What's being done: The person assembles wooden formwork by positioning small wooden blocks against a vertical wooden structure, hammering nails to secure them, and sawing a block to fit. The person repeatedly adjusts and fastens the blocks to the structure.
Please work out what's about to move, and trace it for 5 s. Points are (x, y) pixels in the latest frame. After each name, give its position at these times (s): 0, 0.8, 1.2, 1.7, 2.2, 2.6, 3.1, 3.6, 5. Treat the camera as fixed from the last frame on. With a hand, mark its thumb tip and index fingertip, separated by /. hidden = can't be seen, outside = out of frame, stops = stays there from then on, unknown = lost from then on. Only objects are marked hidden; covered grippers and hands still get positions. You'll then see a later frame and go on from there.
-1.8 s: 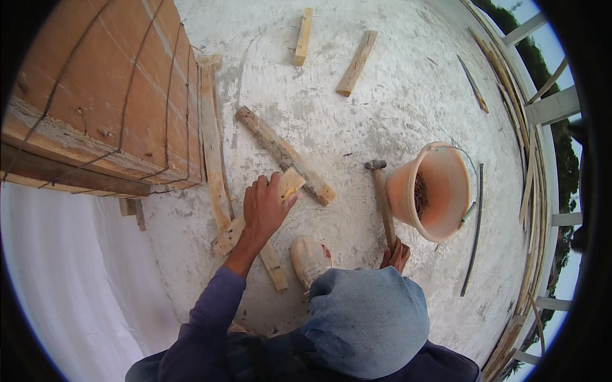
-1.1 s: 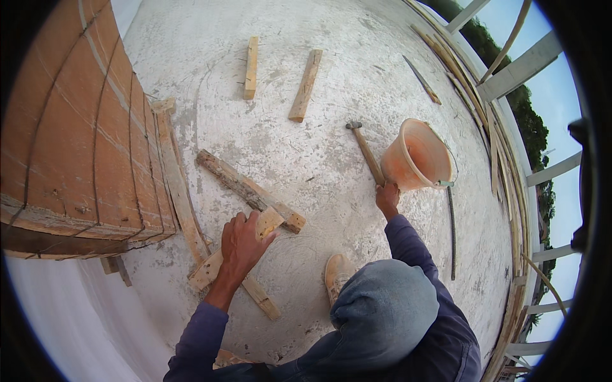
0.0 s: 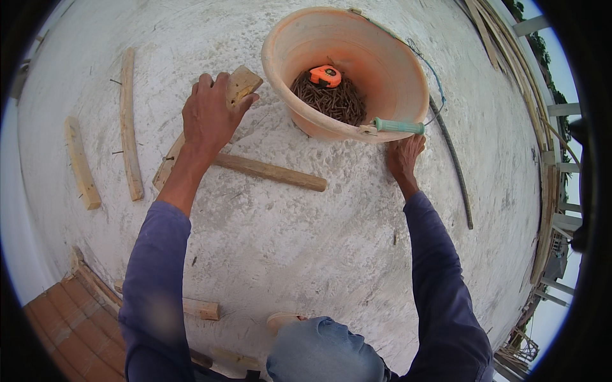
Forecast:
short wooden block with nails: (201, 124) (226, 114) (232, 116) (236, 123) (242, 117) (231, 97) (163, 254) (197, 323) (199, 322)
hand saw: outside outside outside outside outside (501, 145) (309, 271) (198, 351) (227, 365)
left hand: (249, 98)/(224, 80) (262, 102)/(241, 88) (268, 108)/(247, 89) (279, 104)/(257, 86) (280, 86)/(260, 73) (277, 68)/(255, 57) (195, 259)/(151, 232) (208, 297)/(177, 295) (180, 293)/(194, 303)
right hand: (392, 136)/(403, 127) (396, 139)/(402, 133) outside outside (412, 11)/(413, 14) (491, 191)/(487, 194) (358, 285)/(372, 280) (293, 348)/(276, 315) (300, 342)/(286, 338)

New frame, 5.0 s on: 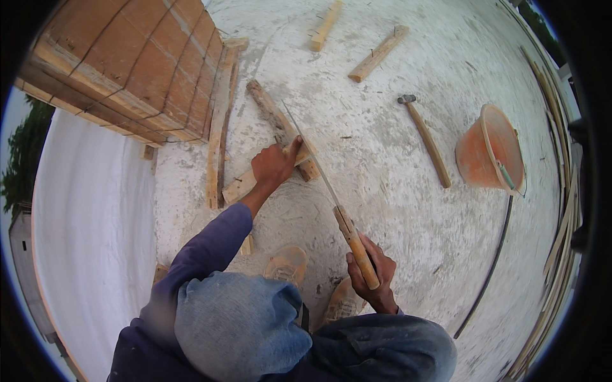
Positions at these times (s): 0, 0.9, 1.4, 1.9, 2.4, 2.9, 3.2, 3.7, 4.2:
hand saw: (328, 186) (327, 188) (322, 180) (331, 182) (337, 190) (344, 192) (346, 204) (343, 191) (331, 186)
right hand: (348, 257)/(361, 234) (336, 251)/(351, 219) (334, 263)/(350, 225) (353, 250)/(359, 219) (362, 258)/(365, 227) (375, 262)/(377, 234) (376, 276)/(378, 248) (373, 260)/(374, 226) (357, 255)/(361, 222)

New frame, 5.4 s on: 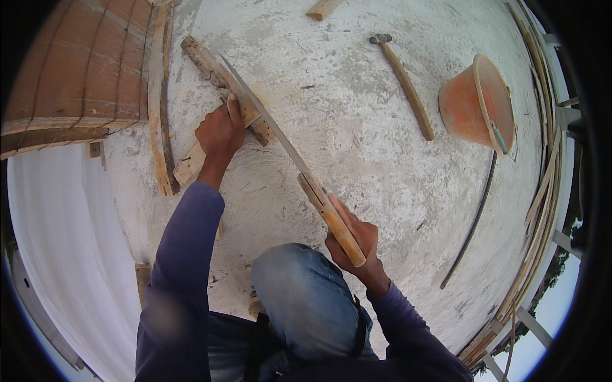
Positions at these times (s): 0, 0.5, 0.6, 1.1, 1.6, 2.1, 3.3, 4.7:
hand saw: (292, 153) (296, 162) (298, 162) (293, 149) (271, 124) (255, 105) (312, 177) (289, 144)
right hand: (326, 237)/(330, 193) (334, 250)/(339, 203) (338, 249)/(342, 205) (332, 233)/(336, 187) (304, 207)/(304, 155) (293, 187)/(292, 141) (342, 259)/(350, 217) (322, 218)/(324, 173)

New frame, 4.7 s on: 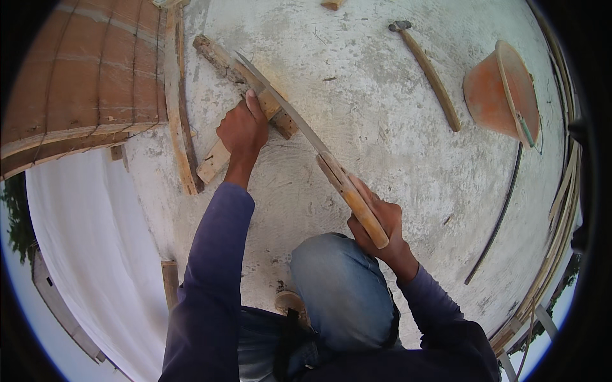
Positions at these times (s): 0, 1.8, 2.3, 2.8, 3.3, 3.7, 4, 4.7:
short wooden block with nails: (237, 139) (239, 134) (153, 170) (153, 149) (152, 140) stops
hand saw: (313, 140) (376, 128) (364, 119) stops
long narrow wooden plank: (176, 100) (176, 100) (176, 100) (176, 100) (176, 100) (187, 131) (188, 136) (202, 129)
left hand: (251, 91)/(252, 111) (289, 114)/(253, 92) (183, 182)/(175, 156) (166, 159)/(156, 145) (156, 151)/(153, 137) (153, 150)/(151, 139) (155, 154)/(154, 139) (160, 149)/(154, 135)
right hand: (349, 214)/(350, 169) (391, 213)/(381, 170) (371, 212)/(379, 193) (329, 261)/(337, 243) (200, 187)/(204, 160) (192, 154)/(205, 113) (197, 155)/(210, 114) (220, 144)/(227, 99)

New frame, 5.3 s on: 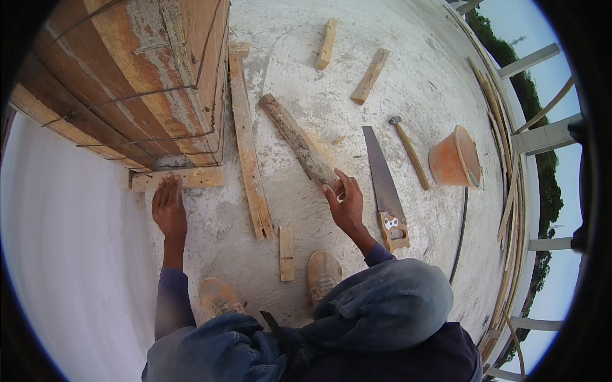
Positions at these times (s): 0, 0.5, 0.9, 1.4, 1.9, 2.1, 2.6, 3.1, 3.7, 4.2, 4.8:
wooden-handled hammer: (411, 152) (412, 149) (411, 149) (241, 203) (188, 196) (186, 187) (263, 214) (246, 213) (184, 195) (187, 185) (188, 195)
left hand: (177, 191)/(175, 179) (182, 194)/(174, 191) (186, 194)/(175, 189) (184, 187)/(145, 190) (189, 186)/(143, 189) (189, 187)/(144, 189) (198, 196)/(185, 171) (185, 194)/(156, 191) (193, 190)/(149, 190) stops
right hand: (322, 190)/(335, 172) (414, 171)/(424, 162) (411, 163)/(414, 168) (271, 238)/(274, 230) (216, 223)/(218, 205) (215, 223)/(219, 206) (282, 246)/(288, 231) (271, 250)/(272, 230) (214, 225)/(222, 211) (215, 218)/(222, 205) (213, 218)/(221, 209)

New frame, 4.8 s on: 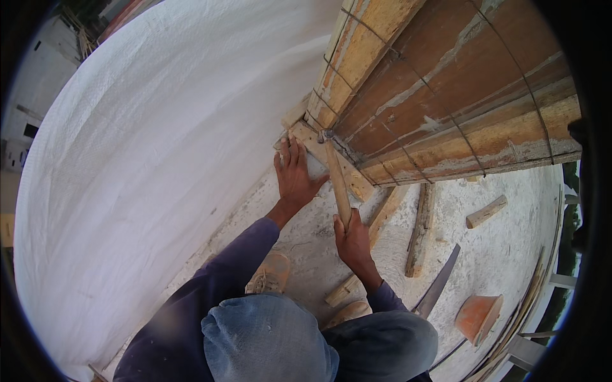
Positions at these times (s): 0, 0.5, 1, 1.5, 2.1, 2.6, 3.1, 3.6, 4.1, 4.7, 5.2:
wooden-handled hammer: (337, 183) (338, 185) (335, 181) (335, 184) (356, 176) (358, 170) (359, 167) (372, 161) (379, 156) (409, 172) (359, 244)
right hand: (333, 216)/(344, 215) (334, 219)/(344, 219) (331, 217)/(343, 218) (331, 212)/(339, 214) (341, 219)/(351, 221) (350, 216)/(357, 219) (349, 210)/(359, 214) (351, 214)/(360, 217) (358, 213)/(365, 216) (355, 207)/(363, 209) (357, 277)/(367, 275)

